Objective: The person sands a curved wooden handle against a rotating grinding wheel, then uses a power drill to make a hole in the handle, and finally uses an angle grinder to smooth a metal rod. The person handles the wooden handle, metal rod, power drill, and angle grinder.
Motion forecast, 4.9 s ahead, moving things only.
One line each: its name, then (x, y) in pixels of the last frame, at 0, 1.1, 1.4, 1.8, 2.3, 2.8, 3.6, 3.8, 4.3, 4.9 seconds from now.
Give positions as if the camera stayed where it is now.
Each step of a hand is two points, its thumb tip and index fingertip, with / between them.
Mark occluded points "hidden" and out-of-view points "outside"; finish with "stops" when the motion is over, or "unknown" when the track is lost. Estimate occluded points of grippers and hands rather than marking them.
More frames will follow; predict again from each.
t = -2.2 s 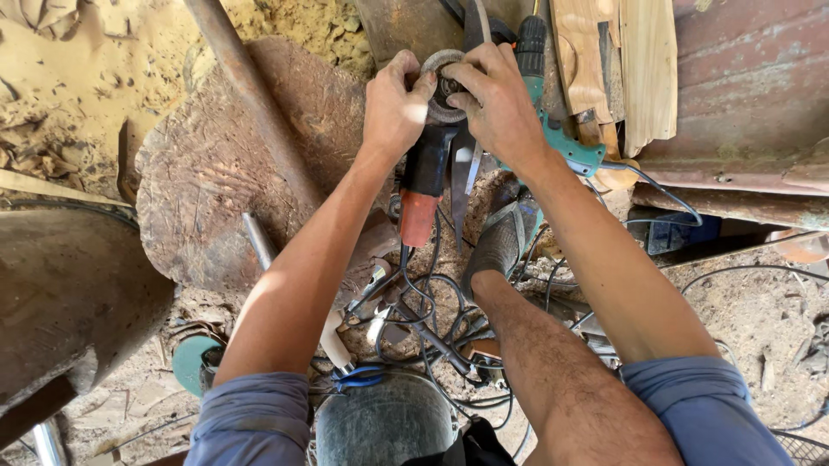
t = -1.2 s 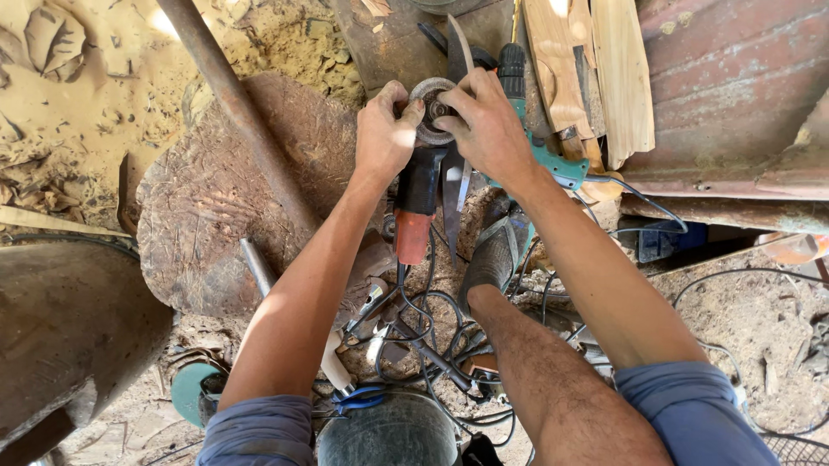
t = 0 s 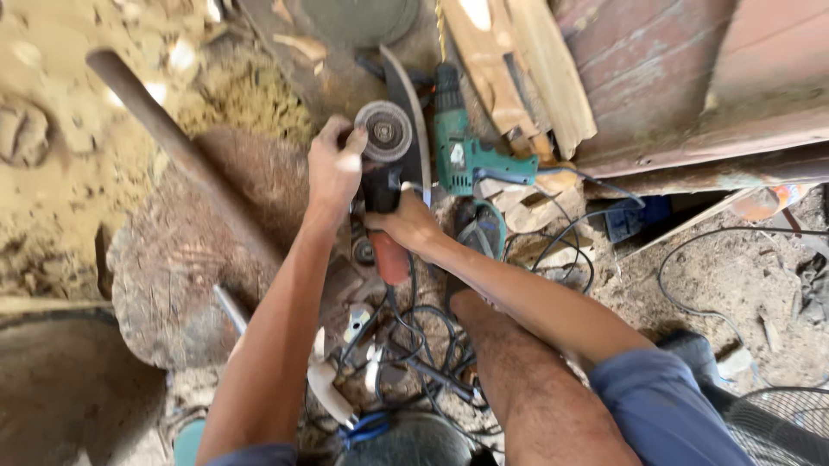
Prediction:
black and orange angle grinder: (382, 192) outside outside (594, 395) (668, 381) outside (432, 403) (429, 388) (418, 371) (362, 326)
curved steel knife blade: (416, 145) (416, 145) (416, 145) (416, 145) (420, 144) (343, 442) outside outside outside (249, 392)
left hand: (361, 128)/(356, 135) outside outside/(349, 421) (394, 246)/(416, 217) (436, 200)/(453, 197) (214, 423)/(322, 345) outside outside outside/(324, 440) (259, 365)/(259, 350)
right hand: (365, 220)/(389, 206) outside outside/(369, 454) (607, 455)/(549, 363) (739, 405)/(632, 350) outside/(686, 426) (429, 406)/(400, 369) (426, 387)/(409, 352) (405, 376)/(407, 351) (349, 361)/(368, 305)

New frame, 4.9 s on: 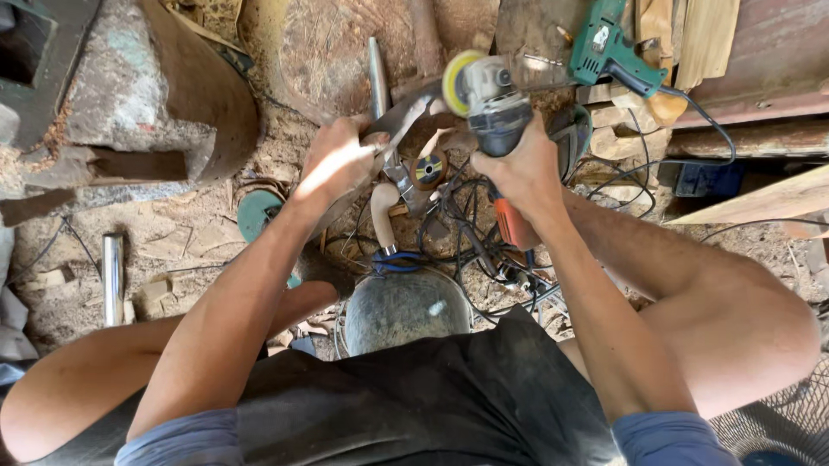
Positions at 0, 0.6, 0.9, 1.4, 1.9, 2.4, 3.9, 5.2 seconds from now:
black and orange angle grinder: (499, 133) (477, 125) (477, 125) (489, 125) (473, 139) (492, 127) (499, 121) (486, 120)
curved steel knife blade: (367, 158) (372, 116) (375, 116) (377, 116) (383, 119) (398, 115) (399, 117) (346, 149)
left hand: (381, 142)/(377, 137) (380, 144)/(375, 141) (382, 148)/(376, 138) (384, 149)/(377, 146) (384, 148)/(374, 150) (381, 156)/(375, 151) (377, 156)/(373, 151) (363, 147)/(368, 132)
right hand: (475, 158)/(507, 121) (461, 149)/(494, 110) (461, 153)/(493, 114) (461, 153)/(496, 118) (456, 159)/(491, 126) (468, 148)/(509, 116) (474, 143)/(510, 112) (474, 151)/(511, 110)

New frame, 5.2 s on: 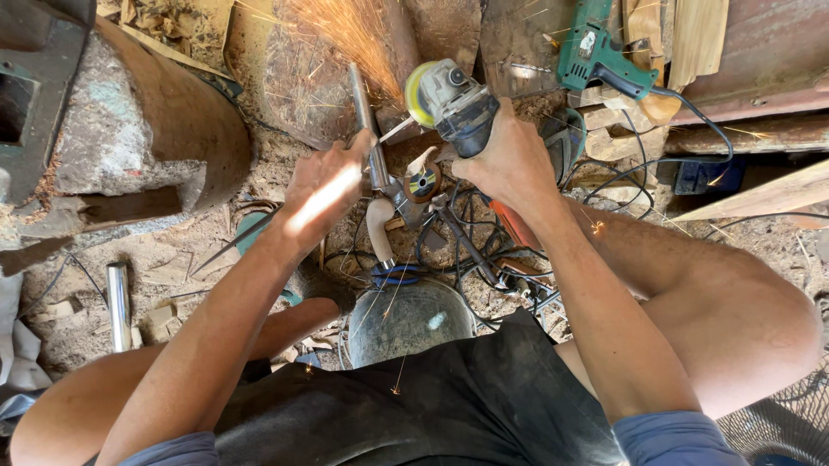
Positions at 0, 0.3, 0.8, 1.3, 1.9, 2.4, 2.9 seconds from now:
black and orange angle grinder: (471, 132) (497, 126) (486, 129) (512, 120) (475, 137) (467, 152) (479, 132)
left hand: (351, 165)/(356, 150) (363, 168)/(367, 159) (363, 162)/(369, 158) (342, 192)/(373, 155) (338, 179)/(373, 142) (338, 183)/(371, 137) (338, 187)/(371, 139)
right hand: (461, 165)/(496, 121) (480, 153)/(514, 113) (463, 161)/(492, 121) (489, 143)/(524, 105) (455, 169)/(492, 127) (458, 178)/(484, 132) (455, 161)/(490, 123)

